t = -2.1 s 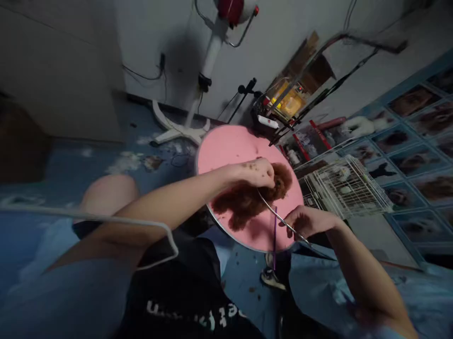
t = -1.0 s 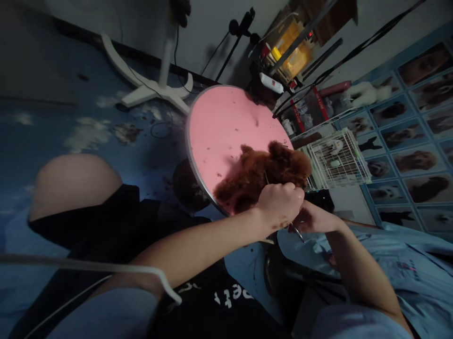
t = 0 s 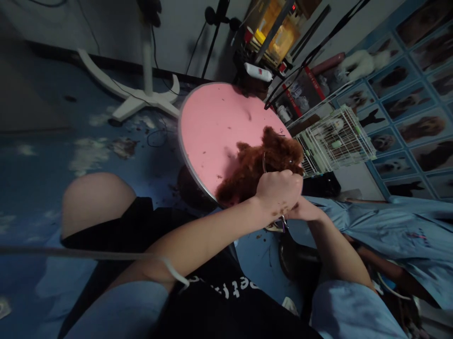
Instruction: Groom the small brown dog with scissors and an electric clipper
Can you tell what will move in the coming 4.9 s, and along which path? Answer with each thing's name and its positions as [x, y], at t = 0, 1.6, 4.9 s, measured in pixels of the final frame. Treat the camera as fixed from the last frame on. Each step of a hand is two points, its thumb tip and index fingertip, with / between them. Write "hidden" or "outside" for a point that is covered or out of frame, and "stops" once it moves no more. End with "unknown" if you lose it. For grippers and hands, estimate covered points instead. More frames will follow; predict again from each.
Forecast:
small brown dog: [260, 166] [262, 182] hidden
silver grooming scissors: [282, 217] [280, 202] hidden
left hand: [292, 183]/[291, 187] [297, 170]/[297, 175] unknown
right hand: [279, 222]/[273, 213] [290, 226]/[274, 212] [271, 216]/[267, 212]

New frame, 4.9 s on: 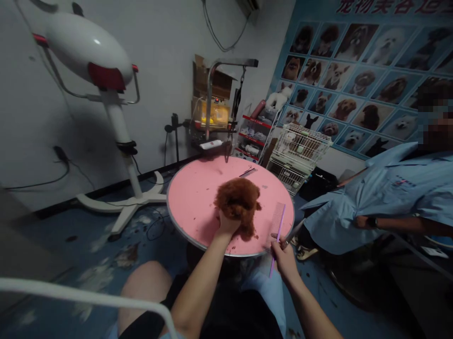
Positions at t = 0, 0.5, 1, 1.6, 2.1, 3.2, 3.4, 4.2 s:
silver grooming scissors: hidden [294, 202] [245, 228] [281, 172] [290, 215] [282, 204] [283, 203] [280, 199]
purple-spined metal comb: [277, 234] [275, 245] stops
right hand: [272, 237]/[270, 235] [278, 219]/[280, 225] [253, 201]/[251, 203] [273, 185]/[273, 188] [293, 234]/[287, 224] [304, 225]/[293, 223] [305, 224]/[294, 221] [306, 216]/[298, 216]

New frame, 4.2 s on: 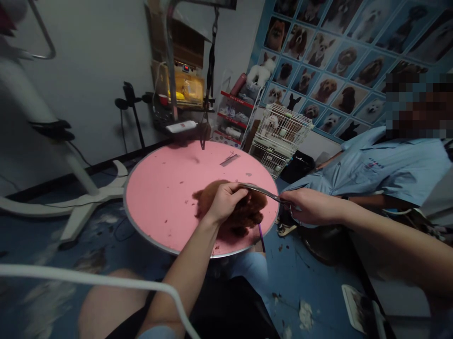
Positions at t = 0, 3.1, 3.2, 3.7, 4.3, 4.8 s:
small brown dog: [230, 207] [219, 208] [220, 208] [237, 217] [236, 216] [233, 215]
silver grooming scissors: [268, 194] [263, 209] [263, 209] [273, 198] [252, 236] [249, 235]
left hand: [249, 191]/[250, 195] [233, 217]/[223, 207] [232, 218]/[222, 207] [253, 204]/[253, 200] [253, 199]/[252, 206] [249, 204]/[246, 212]
right hand: [295, 211]/[287, 212] [243, 214]/[246, 194] [243, 211]/[244, 195] [260, 194]/[259, 203] [245, 257]/[245, 238] [245, 256]/[241, 244]

